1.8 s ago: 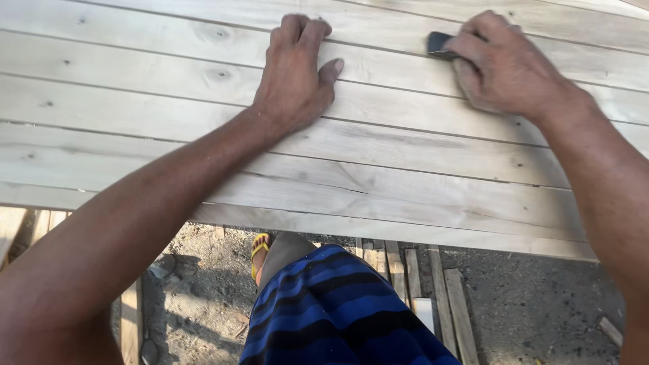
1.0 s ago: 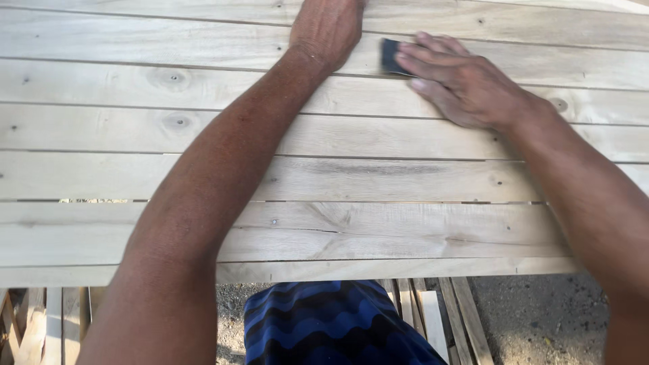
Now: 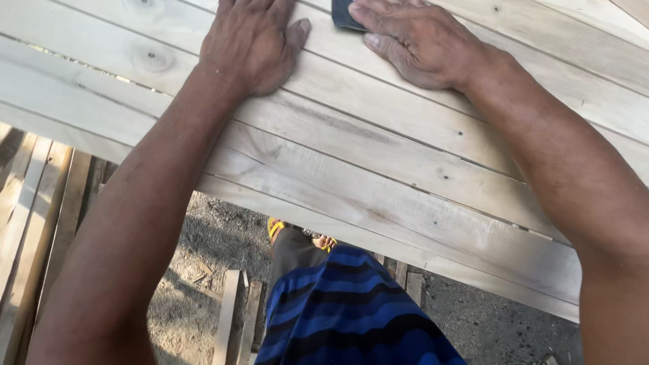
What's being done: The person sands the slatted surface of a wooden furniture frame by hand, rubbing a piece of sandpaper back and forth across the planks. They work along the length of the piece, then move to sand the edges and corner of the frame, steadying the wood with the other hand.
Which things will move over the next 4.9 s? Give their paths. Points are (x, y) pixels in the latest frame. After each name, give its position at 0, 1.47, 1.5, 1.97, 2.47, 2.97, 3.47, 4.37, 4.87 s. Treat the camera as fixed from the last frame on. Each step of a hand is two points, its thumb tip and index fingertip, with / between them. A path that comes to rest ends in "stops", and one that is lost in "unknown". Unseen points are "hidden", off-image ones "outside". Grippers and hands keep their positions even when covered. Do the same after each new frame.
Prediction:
black sandpaper piece: (347, 13) (367, 12) (347, 5) (414, 13) (431, 54) (432, 8) (438, 41) (449, 25) (439, 34)
left hand: (297, 28)/outside outside outside outside (316, 2)/outside (337, 14)/outside (341, 24)/outside (341, 33)/outside (345, 24)/outside
right hand: (383, 50)/(367, 17) (397, 45)/(382, 13) (380, 38)/(365, 6) (418, 53)/(424, 15) (440, 24)/(463, 16) outside outside/(476, 2) (472, 14)/(483, 21) (468, 22)/(486, 14)

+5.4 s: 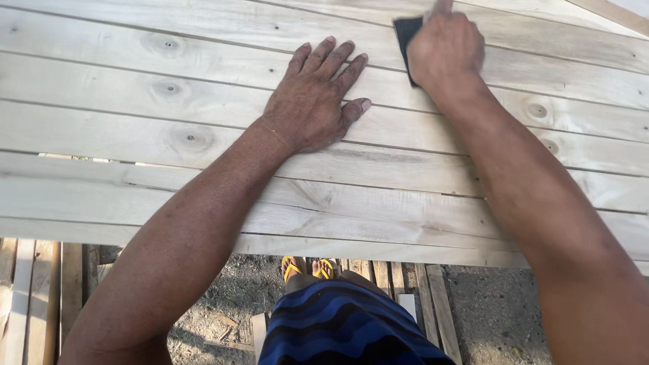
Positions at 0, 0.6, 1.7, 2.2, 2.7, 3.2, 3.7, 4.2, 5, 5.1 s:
black sandpaper piece: (409, 46) (420, 70) (426, 43) (412, 60) (420, 39) (422, 68) (393, 57) (373, 37) (359, 67) (352, 60)
left hand: (366, 104)/(358, 60) (364, 106)/(359, 60) (358, 103)/(352, 60) (359, 101)/(352, 57) (358, 99)/(351, 56) (363, 96)/(352, 54) (357, 91)/(346, 51) (357, 89)/(343, 48) (309, 95)/(293, 45) (313, 93)/(297, 44)
right hand: (432, 35)/(439, 32) (432, 32)/(445, 26) (446, 31)/(453, 33) (431, 32)/(442, 34) (434, 40)/(441, 40) (442, 38)/(453, 36) (416, 41)/(424, 28) (395, 29)/(406, 12) (373, 39)/(390, 31) (368, 39)/(385, 27)

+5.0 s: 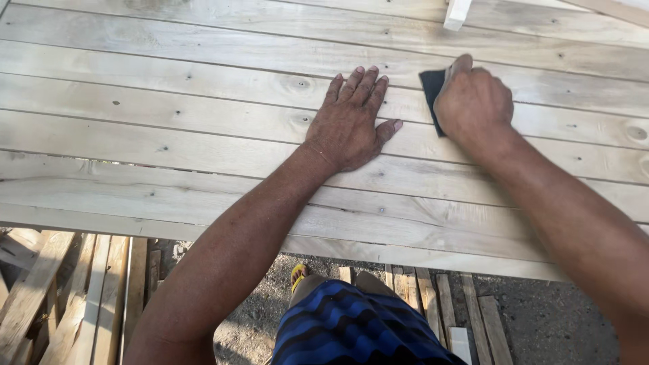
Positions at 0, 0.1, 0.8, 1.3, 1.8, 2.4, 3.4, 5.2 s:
black sandpaper piece: (434, 96) (428, 91) (390, 80) (364, 55) (354, 82) (342, 85) (549, 112) (478, 95)
left hand: (399, 122)/(382, 80) (403, 121)/(385, 79) (385, 123)/(360, 71) (383, 131)/(347, 61) (347, 106)/(336, 43) (340, 85)/(340, 63) (570, 106)/(537, 90) (491, 73)/(468, 61)
right hand: (451, 72)/(464, 65) (447, 72)/(461, 61) (407, 62)/(417, 53) (384, 52)/(398, 36) (348, 54)/(365, 53) (404, 104)/(408, 84) (552, 176)/(580, 124) (535, 154)/(568, 121)

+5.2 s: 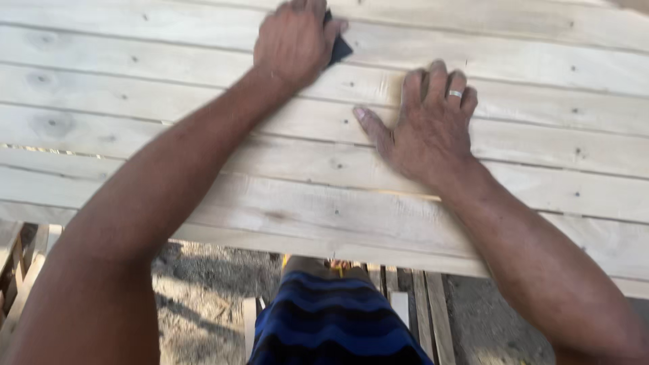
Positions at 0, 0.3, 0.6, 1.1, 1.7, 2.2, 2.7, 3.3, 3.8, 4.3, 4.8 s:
black sandpaper piece: (338, 47) (347, 39) (357, 30) (333, 45) (330, 39) (336, 27) (317, 44) (292, 64) (325, 36) (326, 42) (370, 48)
right hand: (362, 114)/(414, 75) (360, 117)/(411, 77) (359, 114)/(411, 80) (360, 114)/(411, 81) (367, 112)/(415, 80) (371, 105)/(418, 73) (377, 101)/(422, 69) (355, 118)/(383, 57) (349, 116)/(370, 56) (349, 115)/(367, 57) (343, 118)/(371, 61)

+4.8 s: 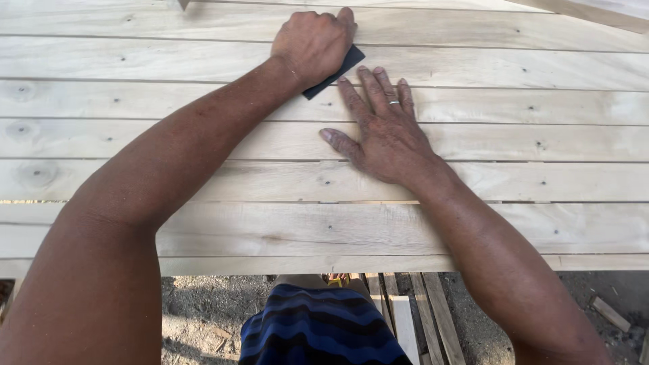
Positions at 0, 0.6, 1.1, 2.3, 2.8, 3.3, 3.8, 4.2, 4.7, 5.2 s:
black sandpaper piece: (340, 69) (398, 42) (397, 41) (447, 96) (430, 102) (463, 104) (375, 108) (389, 96) (464, 75) (484, 78)
left hand: (349, 28)/(339, 25) (399, 9)/(390, 14) (397, 12)/(386, 5) (471, 50)/(454, 52) (461, 70)/(436, 64) (495, 82)/(481, 67) (378, 79)/(373, 50) (365, 102)/(352, 78) (345, 79)/(336, 61) (342, 84)/(330, 68)
right hand: (322, 137)/(342, 82) (351, 113)/(407, 63) (365, 117)/(418, 59) (423, 147)/(487, 57) (434, 145)/(507, 49) (443, 134)/(503, 60) (393, 118)/(393, 54) (383, 113)/(398, 75) (452, 78)/(469, 60) (480, 79)/(494, 68)

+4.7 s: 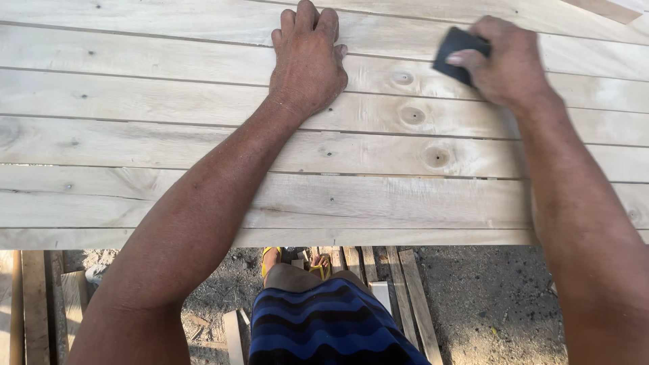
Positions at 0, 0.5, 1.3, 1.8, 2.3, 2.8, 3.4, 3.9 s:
black sandpaper piece: (459, 56) (479, 59) (424, 57) (429, 65) (425, 63) (436, 64) (464, 63) (461, 64)
left hand: (342, 53)/(333, 33) (339, 57)/(328, 39) (351, 57)/(337, 33) (357, 62)/(337, 35) (347, 47)/(334, 27) (351, 43)/(335, 24) (357, 49)/(339, 28) (355, 47)/(332, 36)
right hand: (448, 58)/(465, 41) (475, 60)/(489, 50) (441, 57)/(442, 52) (449, 67)/(446, 60) (439, 64)/(435, 56) (443, 64)/(440, 54) (467, 60)/(461, 48) (460, 61)/(468, 54)

